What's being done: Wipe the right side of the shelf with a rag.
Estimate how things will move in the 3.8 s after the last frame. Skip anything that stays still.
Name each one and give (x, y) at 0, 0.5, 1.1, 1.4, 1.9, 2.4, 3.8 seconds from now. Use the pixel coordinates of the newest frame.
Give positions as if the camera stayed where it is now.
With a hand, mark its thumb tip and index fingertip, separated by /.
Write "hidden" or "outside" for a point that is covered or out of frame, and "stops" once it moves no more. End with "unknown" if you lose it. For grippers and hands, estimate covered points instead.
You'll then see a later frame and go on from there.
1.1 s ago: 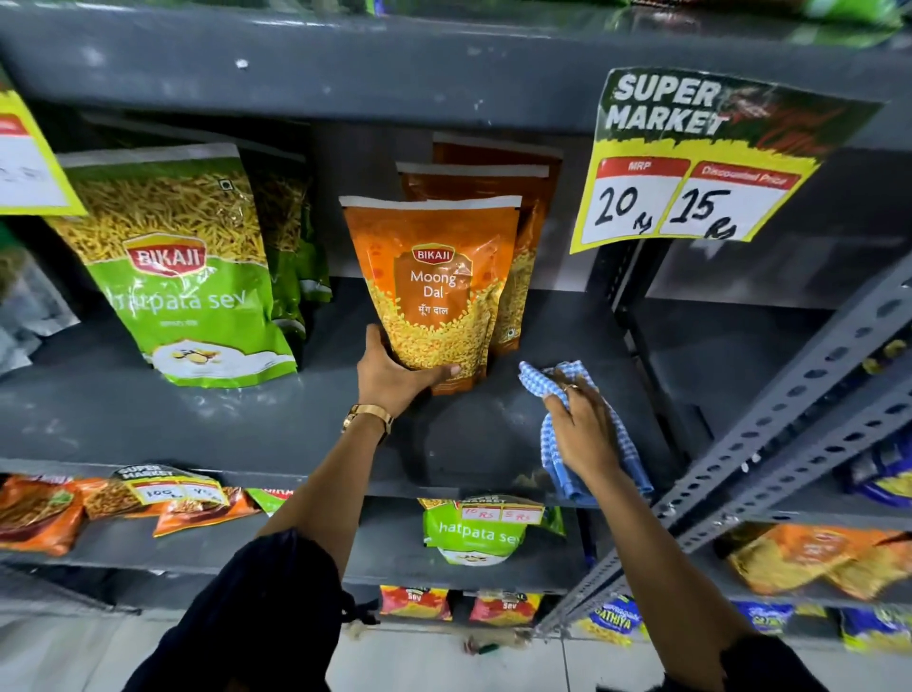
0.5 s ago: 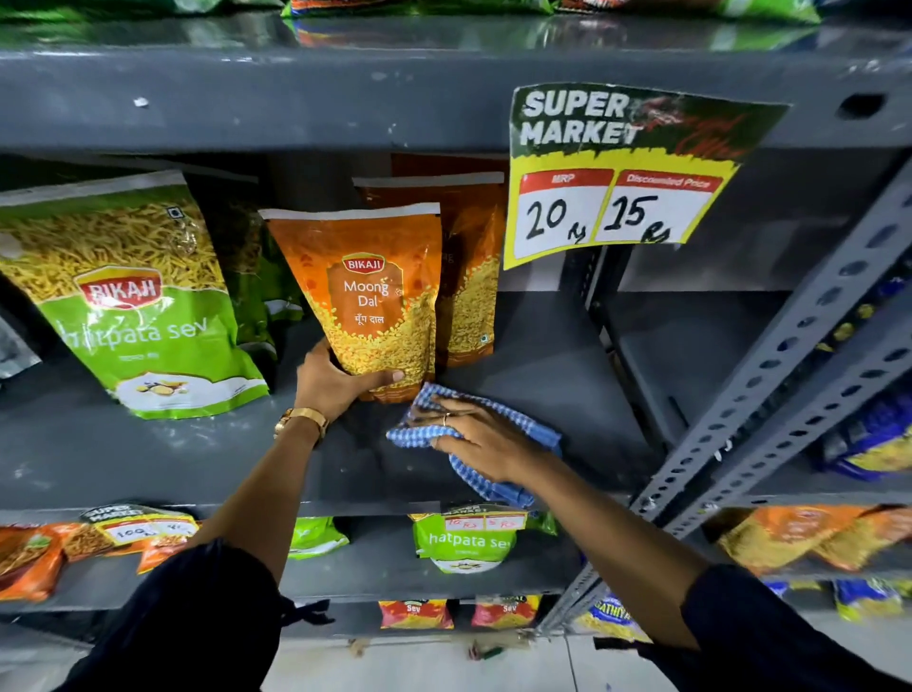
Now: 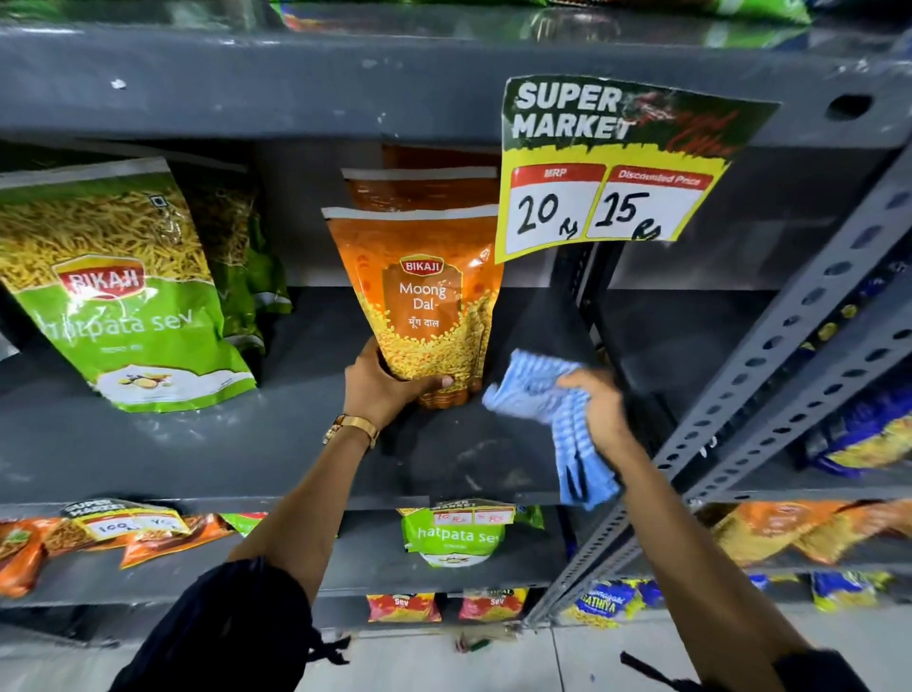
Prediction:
blue checkered rag: (560, 417) (558, 457) (377, 541) (537, 504) (491, 515) (246, 557) (70, 583)
left hand: (449, 379)/(403, 337) (351, 398)/(335, 373) (321, 408)/(319, 389) (321, 408)/(319, 387) (301, 416)/(312, 391) (270, 423)/(290, 401) (39, 593)/(47, 477)
right hand: (551, 378)/(554, 386) (530, 442)/(523, 416) (373, 502)/(372, 517) (553, 450)/(540, 479) (445, 499)/(468, 463) (214, 536)/(221, 510) (21, 512)/(27, 527)

